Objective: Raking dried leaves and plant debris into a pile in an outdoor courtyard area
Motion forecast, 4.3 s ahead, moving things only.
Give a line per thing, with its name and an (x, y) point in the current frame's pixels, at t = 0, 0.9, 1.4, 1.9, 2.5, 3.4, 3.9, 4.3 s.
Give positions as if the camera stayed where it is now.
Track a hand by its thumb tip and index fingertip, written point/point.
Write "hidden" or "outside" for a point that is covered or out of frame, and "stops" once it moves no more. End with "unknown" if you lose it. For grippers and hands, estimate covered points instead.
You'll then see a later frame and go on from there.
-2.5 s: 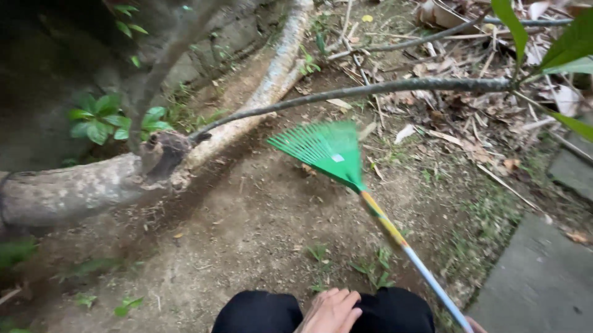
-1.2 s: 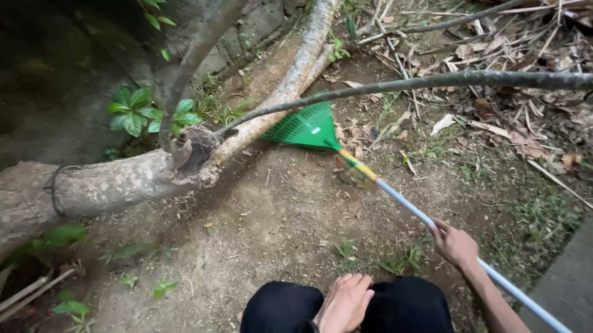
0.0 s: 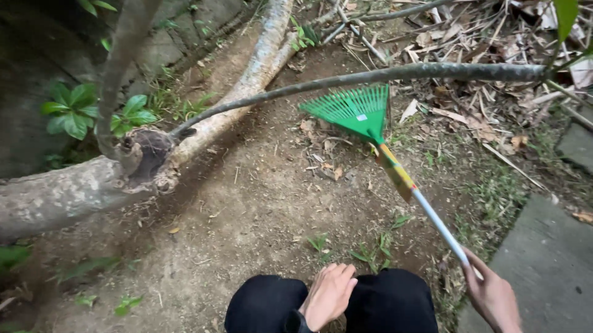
green leaf rake with long handle: (393, 164) (370, 157) (358, 153) (340, 207) (259, 197) (294, 194) (362, 184) (332, 192)
left hand: (356, 280)/(352, 278) (352, 281)/(348, 275) (349, 280)/(346, 274) (360, 289)/(355, 286) (341, 271)/(336, 266) (355, 298)/(351, 294) (355, 294)/(349, 292) (360, 289)/(355, 286)

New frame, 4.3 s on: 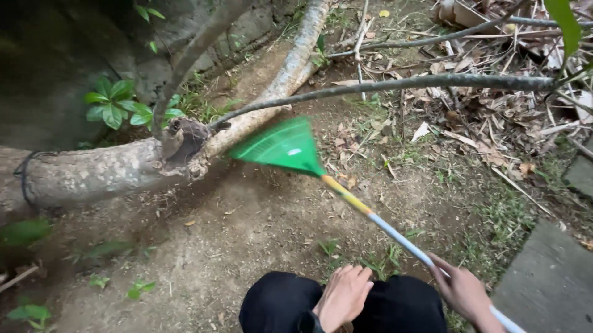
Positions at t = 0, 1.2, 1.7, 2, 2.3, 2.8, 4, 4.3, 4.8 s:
green leaf rake with long handle: (347, 195) (349, 166) (427, 200) (370, 186) (327, 188) (431, 209) outside outside outside
left hand: (372, 282)/(367, 279) (368, 278)/(364, 277) (369, 278)/(365, 276) (368, 274)/(364, 272) (353, 270)/(351, 266) (342, 289)/(346, 294) unknown
right hand: (432, 268)/(427, 252) (417, 212)/(417, 202) (517, 303)/(518, 296) (453, 271)/(453, 258) (407, 244)/(404, 230) outside unknown

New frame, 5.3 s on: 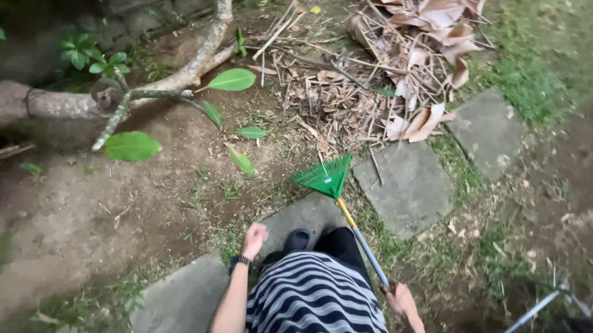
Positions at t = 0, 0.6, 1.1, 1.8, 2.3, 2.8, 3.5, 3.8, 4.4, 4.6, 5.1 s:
green leaf rake with long handle: (347, 215) (313, 137) (247, 132) (319, 94) (319, 80) (277, 101) (312, 92) (317, 95) (321, 78) (307, 62) (317, 46)
left hand: (263, 231)/(266, 229) (303, 259)/(303, 264) (254, 201)/(257, 199) (304, 197)/(305, 196) (319, 185)/(321, 183) (315, 201)/(318, 200) (318, 120)/(319, 117) (341, 81)/(341, 76) (357, 81)/(353, 75) (359, 62)/(354, 53) (426, 16)/(420, 14)
right hand: (381, 285)/(384, 284) (373, 161)/(378, 163) (284, 129)/(284, 128) (367, 89)/(370, 92) (381, 80)/(376, 81) (318, 94)/(320, 97) (376, 98)/(366, 94) (400, 90)/(395, 90) (383, 72)/(381, 74) (357, 92)/(356, 87) (324, 59)/(326, 67)

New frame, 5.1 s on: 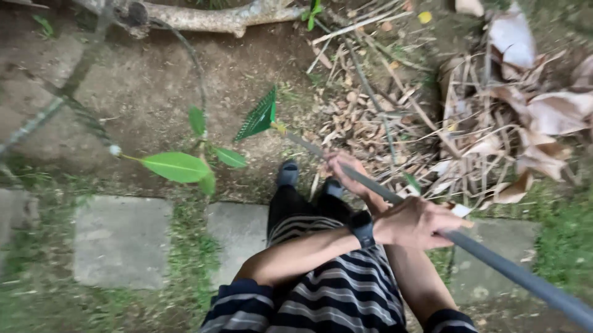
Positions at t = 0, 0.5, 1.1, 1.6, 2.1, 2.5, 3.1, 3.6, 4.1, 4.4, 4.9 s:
green leaf rake with long handle: (324, 155) (403, 199) (287, 154) (303, 152) (311, 140) (366, 158) (387, 168) (398, 221) (343, 243) (350, 290) (347, 254)
left hand: (451, 246)/(447, 237) outside/(549, 327) (429, 239)/(437, 235) (490, 284)/(505, 275) (506, 269)/(497, 267) (510, 273)/(515, 272) (542, 307)/(542, 306) outside outside outside outside
right hand: (331, 163)/(328, 171) (409, 207)/(401, 212) (282, 156)/(279, 162) (317, 169)/(311, 170) (319, 146)/(313, 150) (368, 165)/(363, 161) (383, 173)/(378, 170) (392, 217)/(388, 216) (344, 230)/(342, 227) (361, 276)/(357, 272) (347, 249)/(345, 249)

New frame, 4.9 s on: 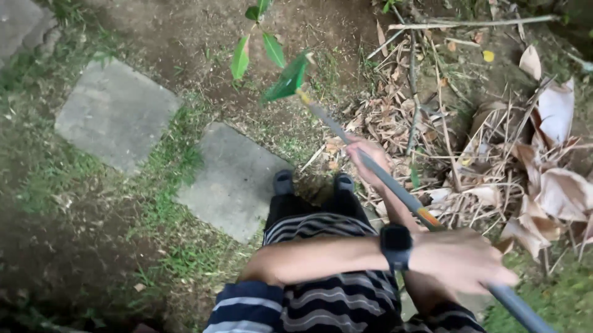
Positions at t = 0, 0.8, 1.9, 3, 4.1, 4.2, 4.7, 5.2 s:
green leaf rake with long handle: (352, 144) (460, 196) (431, 162) (424, 125) (429, 177) (419, 186) (420, 256) (391, 239)
left hand: (486, 280)/(491, 286) outside outside outside (572, 306)/outside (553, 306)/(579, 317) outside outside
right hand: (349, 152)/(346, 153) (440, 199)/(432, 200) (420, 168)/(415, 172) (418, 138)/(408, 139) (409, 175)/(405, 173) (407, 184)/(403, 184) (408, 238)/(400, 244) (393, 240)/(388, 242)

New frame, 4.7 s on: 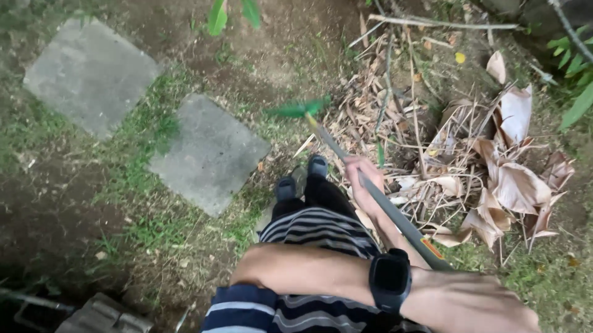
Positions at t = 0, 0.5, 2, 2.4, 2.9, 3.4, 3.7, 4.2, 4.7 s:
green leaf rake with long handle: (352, 166) (338, 174) (497, 250) (443, 218) (496, 239) (466, 233) (434, 217) (441, 229) (356, 239)
left hand: outside (465, 293)/(482, 297) outside (584, 323)/outside unknown
right hand: (350, 165)/(344, 174) (342, 179)/(338, 182) (482, 253)/(474, 253) (426, 212)/(421, 210) (498, 252)/(493, 252) (448, 234)/(441, 234) (422, 219)/(416, 219) (445, 238)/(435, 239) (356, 241)/(353, 243)

